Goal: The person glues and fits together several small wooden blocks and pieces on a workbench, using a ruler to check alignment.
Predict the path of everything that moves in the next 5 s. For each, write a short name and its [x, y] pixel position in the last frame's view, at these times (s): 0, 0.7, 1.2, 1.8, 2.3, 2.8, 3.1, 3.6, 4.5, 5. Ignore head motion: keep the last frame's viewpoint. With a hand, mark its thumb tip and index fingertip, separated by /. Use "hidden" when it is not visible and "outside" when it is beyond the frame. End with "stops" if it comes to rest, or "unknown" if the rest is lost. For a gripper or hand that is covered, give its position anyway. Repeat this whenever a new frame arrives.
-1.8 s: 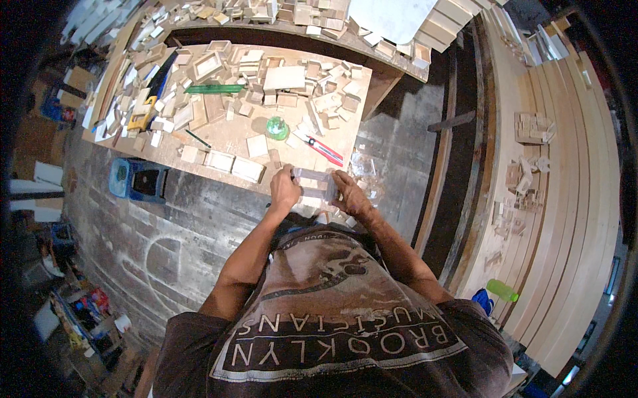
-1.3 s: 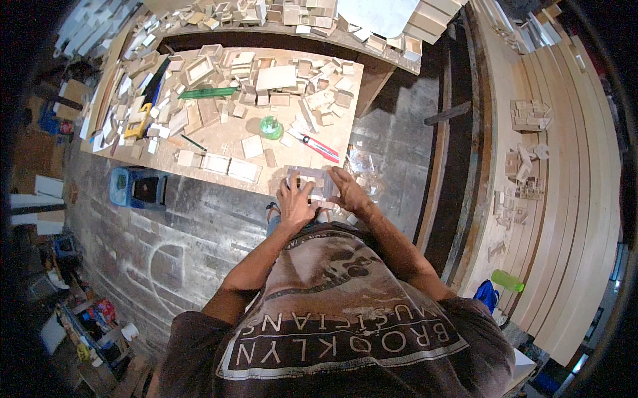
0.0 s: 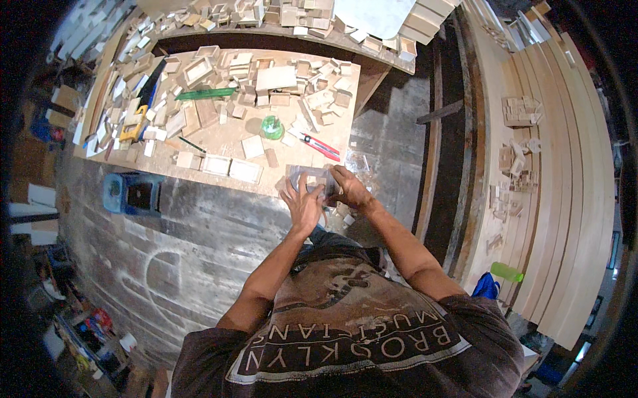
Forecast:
left hand: [321, 200]/[322, 188] [305, 184]/[301, 169] [317, 180]/[324, 171] [318, 178]/[325, 169] [294, 177]/[289, 167] [294, 178]/[290, 166] [295, 179]/[290, 166] [329, 187]/[298, 165] [326, 194]/[296, 162] [328, 192]/[295, 160]
right hand: [332, 198]/[330, 167] [330, 199]/[330, 172] [330, 200]/[329, 175] [330, 200]/[328, 173] [333, 196]/[329, 174] [330, 201]/[329, 176] [325, 199]/[326, 175] [339, 195]/[332, 174] [332, 189]/[302, 158] [331, 188]/[297, 160]

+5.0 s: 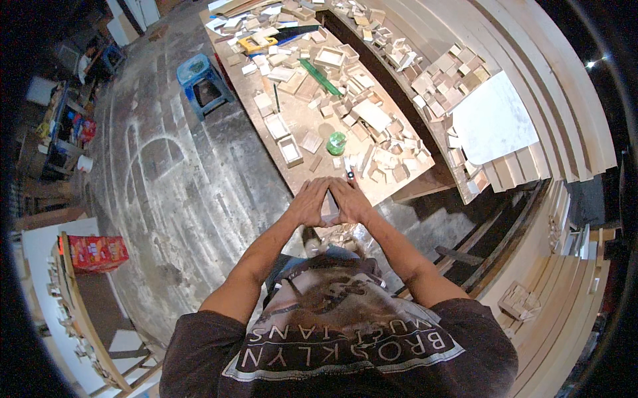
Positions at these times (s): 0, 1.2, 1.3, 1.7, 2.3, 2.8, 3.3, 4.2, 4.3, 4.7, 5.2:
left hand: [328, 223]/[329, 179] [322, 223]/[325, 180] [321, 223]/[324, 181] [323, 224]/[324, 182] [321, 225]/[322, 179] [324, 224]/[322, 179] [321, 211]/[326, 178] [320, 189]/[321, 186] [320, 191]/[320, 186] [323, 221]/[324, 177] [326, 220]/[325, 180]
right hand: [332, 223]/[331, 181] [336, 222]/[326, 185] [336, 222]/[325, 187] [335, 223]/[323, 188] [341, 218]/[348, 215] [332, 221]/[332, 230] [335, 219]/[333, 225] [328, 222]/[328, 222] [328, 224]/[327, 223] stops

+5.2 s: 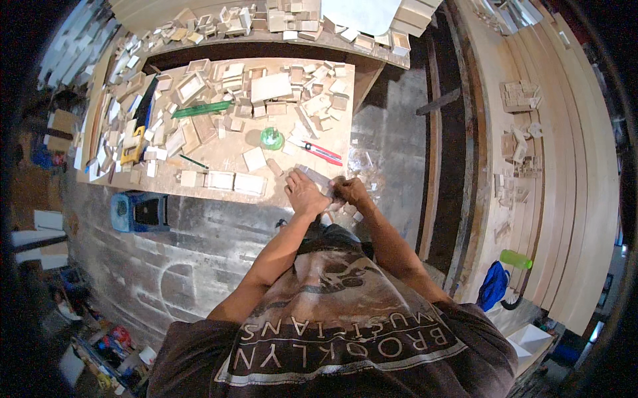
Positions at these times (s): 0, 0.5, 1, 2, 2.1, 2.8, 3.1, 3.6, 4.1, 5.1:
left hand: [329, 194]/[295, 170] [326, 195]/[294, 170] [321, 195]/[295, 169] [328, 195]/[296, 171] [328, 195]/[296, 170] [331, 195]/[296, 166] [334, 197]/[297, 166] [331, 197]/[300, 168] [330, 195]/[298, 168] [312, 189]/[292, 168]
right hand: [330, 181]/[336, 194] [330, 182]/[338, 192] [329, 185]/[311, 162] [346, 214]/[337, 197] [346, 219]/[337, 202] [309, 228]/[318, 207] [295, 210]/[300, 202] [296, 211]/[302, 197] [323, 229]/[327, 211] [339, 181]/[339, 166]

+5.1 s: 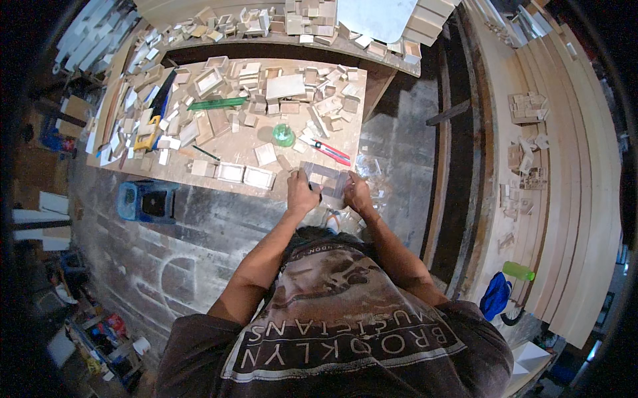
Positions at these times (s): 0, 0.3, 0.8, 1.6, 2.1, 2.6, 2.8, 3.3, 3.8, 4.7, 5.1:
left hand: [320, 188]/[301, 167] [306, 192]/[300, 165] [302, 187]/[310, 163] [302, 189]/[310, 164] [303, 189]/[309, 160] [300, 187]/[298, 174] [305, 183]/[305, 178] [303, 182]/[303, 175] [295, 190]/[296, 188] [324, 193]/[292, 174] [346, 183]/[303, 158]
right hand: [346, 183]/[347, 167] [345, 192]/[350, 166] [339, 195]/[343, 166] [338, 196]/[344, 167] [336, 197]/[343, 164] [351, 185]/[351, 179] [346, 184]/[345, 178] [344, 185]/[341, 178] [352, 179]/[355, 167] [354, 176]/[351, 167] [355, 187]/[357, 174]

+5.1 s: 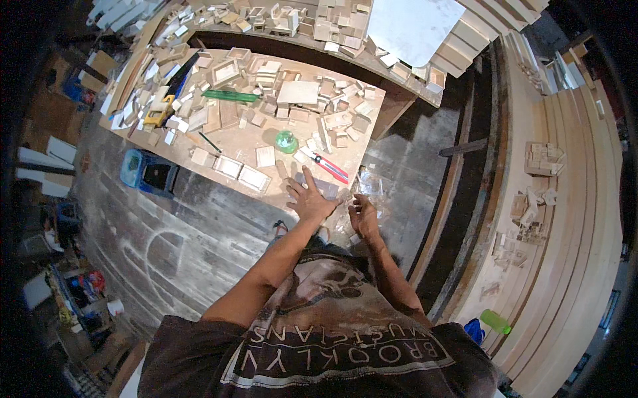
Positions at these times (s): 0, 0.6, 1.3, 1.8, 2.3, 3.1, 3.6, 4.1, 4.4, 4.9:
small grey-topped wooden box frame: [321, 191] [317, 190] [246, 146] [169, 126] [148, 115] [173, 107] [182, 109] [173, 107] [172, 106] [188, 112]
left hand: [340, 202]/[303, 168] [335, 204]/[304, 168] [264, 156]/[221, 129] [152, 125]/[172, 116] [123, 124]/[152, 100] [153, 111]/[170, 97] [162, 112]/[182, 96] [154, 113]/[168, 98] [155, 111]/[172, 98] [166, 115]/[187, 106]
right hand: [350, 207]/[354, 194] [353, 209]/[360, 198] [350, 193]/[357, 181] [225, 132]/[231, 123] [219, 129]/[229, 126] [156, 131]/[155, 107] [157, 110]/[165, 91] [169, 109]/[179, 92] [185, 107]/[196, 89] [166, 142]/[175, 116]

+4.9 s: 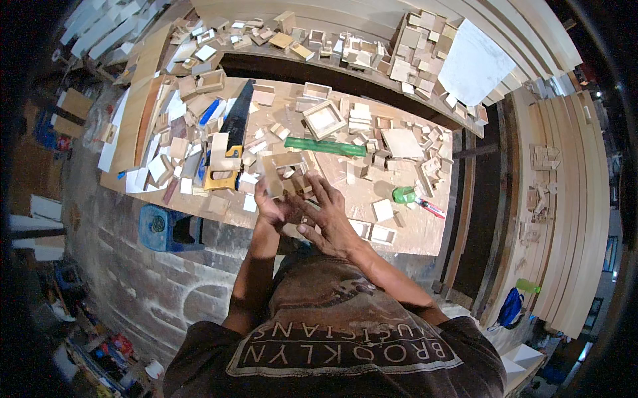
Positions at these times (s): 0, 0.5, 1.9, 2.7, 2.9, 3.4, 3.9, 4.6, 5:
small grey-topped wooden box frame: [290, 173] [309, 173] [317, 168] stops
left hand: [261, 180]/[284, 164] [329, 183]/[292, 153] [338, 165]/[291, 161] [292, 156]/[274, 163] [279, 178]/[267, 171] [308, 192]/[298, 167] [310, 194]/[302, 166] [312, 191]/[304, 164] [304, 183]/[297, 183]
right hand: [298, 223]/[300, 187] [351, 195]/[358, 181] [375, 216]/[381, 201] [374, 214]/[377, 206] [364, 199]/[367, 203] [343, 180]/[345, 166] [340, 178]/[342, 165] [338, 178]/[343, 163] [342, 173]/[344, 164]

